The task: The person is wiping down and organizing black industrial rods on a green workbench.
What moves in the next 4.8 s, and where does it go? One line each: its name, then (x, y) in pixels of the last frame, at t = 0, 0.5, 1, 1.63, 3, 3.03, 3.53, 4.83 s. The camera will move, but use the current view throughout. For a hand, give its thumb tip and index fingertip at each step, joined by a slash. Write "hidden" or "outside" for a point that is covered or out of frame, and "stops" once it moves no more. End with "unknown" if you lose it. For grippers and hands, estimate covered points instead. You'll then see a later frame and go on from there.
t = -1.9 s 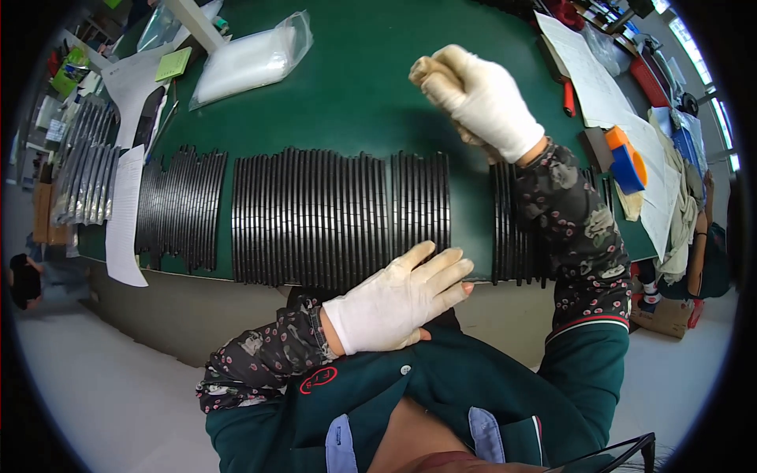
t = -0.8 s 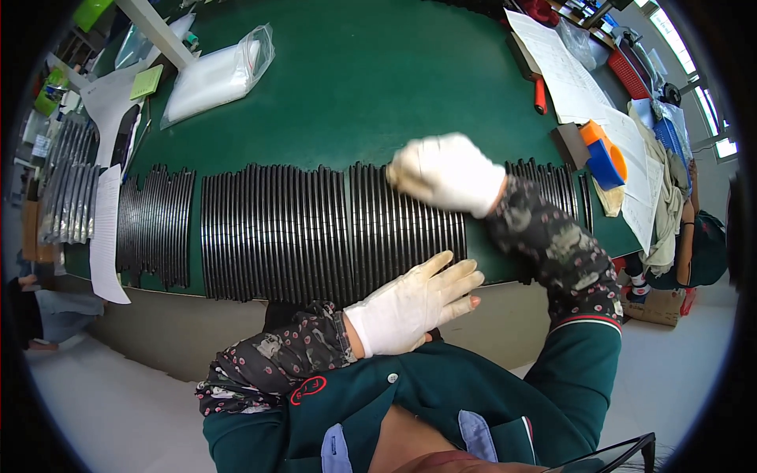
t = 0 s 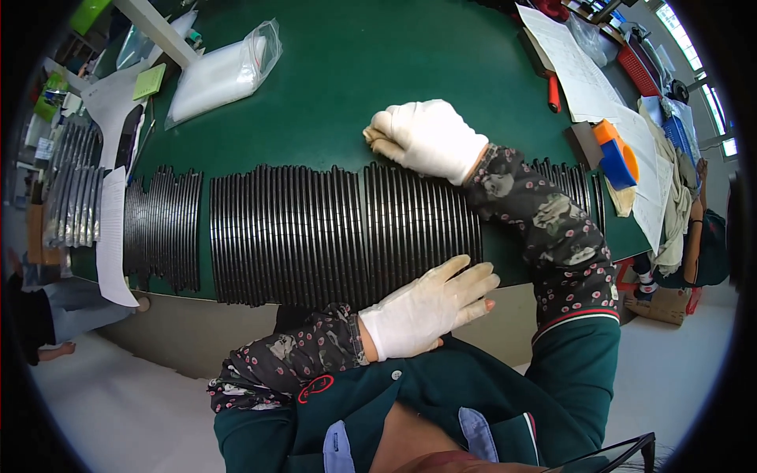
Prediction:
beige wiping cloth: (377, 140) (434, 125) (445, 134) (451, 119) (442, 133) (441, 132) (443, 130) (323, 296)
long row of black rods: (341, 234) (348, 235) (330, 224) (322, 215) (333, 231) (330, 231) (309, 234) (298, 231)
left hand: (443, 342)/(491, 303) (447, 336)/(490, 303) (464, 311)/(498, 296) (437, 295)/(460, 254) (307, 308)/(293, 239) (303, 308)/(290, 240) (320, 328)/(307, 253) (380, 342)/(398, 297)
right hand: (366, 149)/(377, 143) (432, 130)/(433, 129) (444, 136)/(439, 128) (449, 118)/(442, 111) (441, 139)/(439, 128) (441, 138)/(439, 127) (440, 138)/(439, 128) (335, 277)/(323, 271)

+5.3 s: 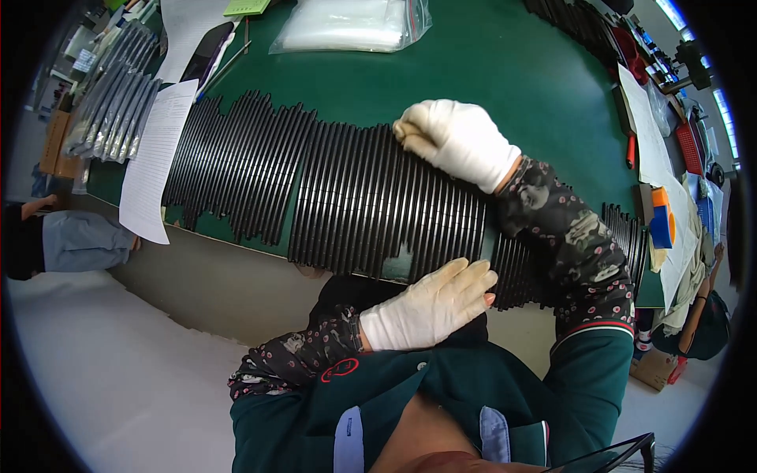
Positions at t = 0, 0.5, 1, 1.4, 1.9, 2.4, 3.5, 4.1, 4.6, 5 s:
beige wiping cloth: (406, 132) (428, 66) (401, 119) (388, 139) (497, 97) (610, 193) (652, 243) (619, 263) (602, 249) (613, 248)
long row of black rods: (396, 203) (399, 202) (391, 207) (391, 205) (404, 207) (434, 219) (461, 223) (464, 230) (501, 237) (496, 232)
small batch of black rods: (625, 236) (625, 236) (625, 236) (625, 236) (625, 236) (625, 236) (625, 236) (616, 267) (596, 260) (599, 258)
left hand: (460, 313)/(486, 293) (459, 318)/(487, 292) (460, 316)/(483, 293) (407, 320)/(444, 276) (405, 326)/(443, 277) (507, 328)/(546, 289) (497, 338)/(539, 298) (510, 324)/(548, 276) (512, 327)/(551, 277) (526, 331)/(564, 294)
right hand: (395, 158)/(399, 149) (418, 64)/(425, 56) (404, 132)/(401, 112) (384, 169)/(384, 156) (486, 77)/(477, 73) (626, 169)/(612, 153) (655, 226)/(657, 224) (616, 248)/(623, 256) (590, 244)/(605, 240) (602, 245)/(618, 236)

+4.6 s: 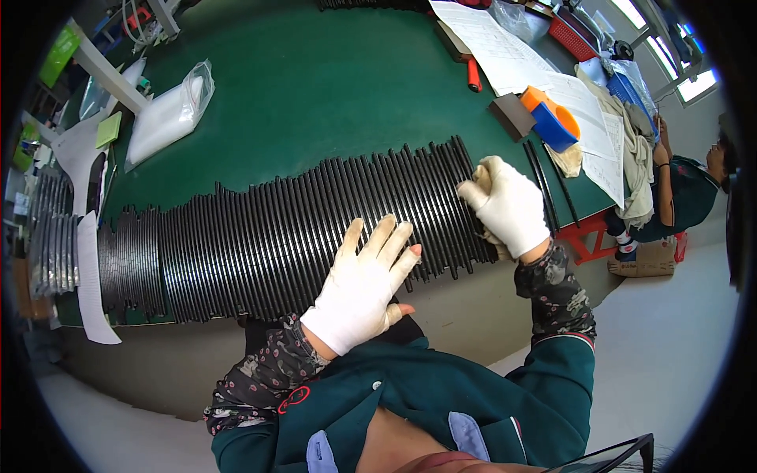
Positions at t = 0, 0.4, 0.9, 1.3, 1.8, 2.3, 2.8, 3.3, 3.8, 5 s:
beige wiping cloth: (481, 187) (504, 178) (418, 202) (394, 239) (348, 201) (515, 116) (410, 180) (383, 144) (569, 180) (548, 180)
long row of black rods: (319, 236) (322, 233) (315, 235) (310, 233) (305, 237) (317, 217) (335, 212) (339, 207) (361, 210) (373, 197)
left hand: (406, 313)/(417, 247) (429, 310)/(450, 255) (423, 293)/(440, 252) (419, 318)/(440, 271) (420, 317)/(441, 273) (414, 267)/(453, 213) (437, 305)/(478, 271) (436, 303)/(477, 268) (495, 254)/(523, 211) (493, 270)/(523, 223)
right hand: (461, 190)/(483, 176) (487, 182)/(505, 163) (432, 222)/(423, 198) (387, 247)/(385, 236) (348, 224)/(350, 211) (518, 103)/(508, 86) (411, 192)/(408, 185) (386, 155)/(387, 144) (565, 166)/(568, 163) (527, 164)/(526, 152)

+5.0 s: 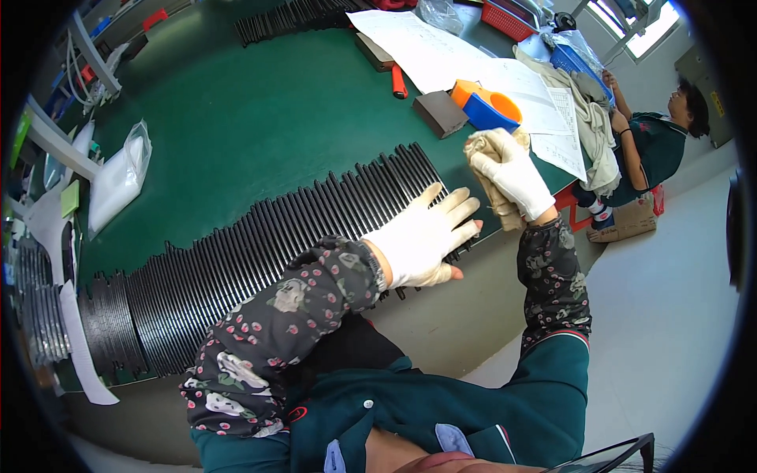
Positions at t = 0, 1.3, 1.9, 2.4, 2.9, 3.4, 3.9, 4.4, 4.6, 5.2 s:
beige wiping cloth: (491, 175) (376, 131) (437, 189) (447, 225) (445, 269) (423, 196) (455, 230) (474, 250) (433, 215) (460, 253)
long row of black rods: (302, 236) (306, 230) (345, 262) (346, 262) (345, 266) (350, 264) (349, 264) (358, 259) stops
left hand: (450, 278)/(472, 224) (451, 279)/(467, 227) (421, 181)/(431, 163) (423, 182)/(432, 165) (421, 183)/(431, 165) (421, 183)/(431, 163) (426, 183)/(435, 161) (433, 182)/(442, 158) (434, 179)/(445, 154) (438, 179)/(446, 155)
right hand: (465, 163)/(463, 151) (376, 130)/(381, 125) (453, 200)/(449, 188) (455, 235)/(442, 233) (454, 266)/(442, 268) (442, 226)/(430, 224) (466, 243)/(447, 245) (482, 256)/(475, 255) (446, 239)/(427, 241) (475, 269)/(466, 272)

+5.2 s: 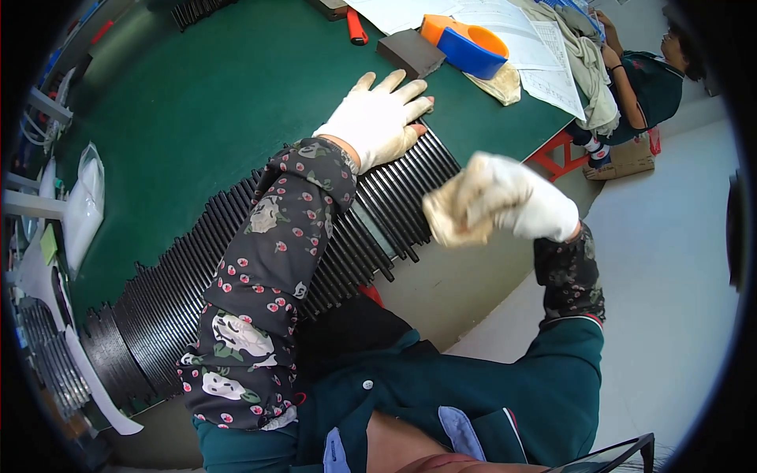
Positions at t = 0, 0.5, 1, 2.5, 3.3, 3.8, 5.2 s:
beige wiping cloth: (455, 213) (441, 179) (401, 239) (406, 234) (278, 195) (322, 311) (265, 341)
long row of black rods: (337, 239) (305, 255) (291, 253) (286, 259) (271, 273) (272, 270) (235, 291)
left hand: (420, 128)/(427, 100) (393, 131)/(411, 84) (357, 152)/(373, 110) (362, 148)/(371, 102) (299, 172)/(308, 126) (321, 165)/(327, 120) (246, 207)/(250, 160)
right hand: (474, 229)/(464, 235) (460, 197)/(451, 184) (421, 243)/(400, 250) (433, 260)/(418, 252) (311, 220)/(281, 214) (349, 314)/(336, 314) (285, 347)/(268, 353)

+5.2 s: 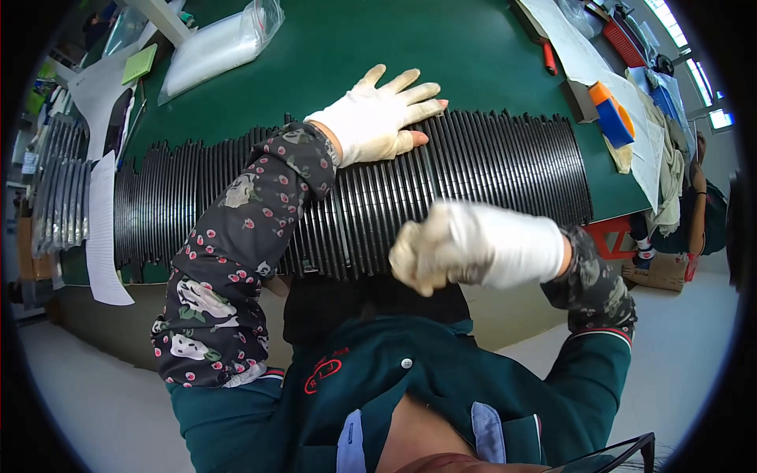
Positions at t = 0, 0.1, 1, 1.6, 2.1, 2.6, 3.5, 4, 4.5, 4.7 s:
beige wiping cloth: (416, 258) (392, 195) (387, 287) (423, 234) (404, 197) (312, 266) (284, 272) (332, 296) (330, 202) (320, 200)
long row of black rods: (384, 201) (378, 204) (380, 199) (387, 200) (344, 199) (329, 197) (326, 197) (339, 197) (357, 192) (351, 186)
left hand: (420, 137)/(441, 102) (421, 136)/(442, 102) (444, 139)/(456, 100) (437, 137)/(453, 97) (321, 143)/(337, 91) (338, 136)/(355, 95) (352, 135)/(362, 95) (342, 136)/(355, 95) (318, 166)/(336, 110) (354, 351)/(369, 336)
right hand: (431, 272)/(418, 270) (420, 241)/(400, 235) (415, 307)/(393, 310) (435, 272)/(428, 269) (430, 227)/(403, 203) (340, 273)/(318, 274) (313, 282)/(285, 285) (365, 297)/(337, 298) (352, 224)/(312, 216) (350, 223)/(312, 217)

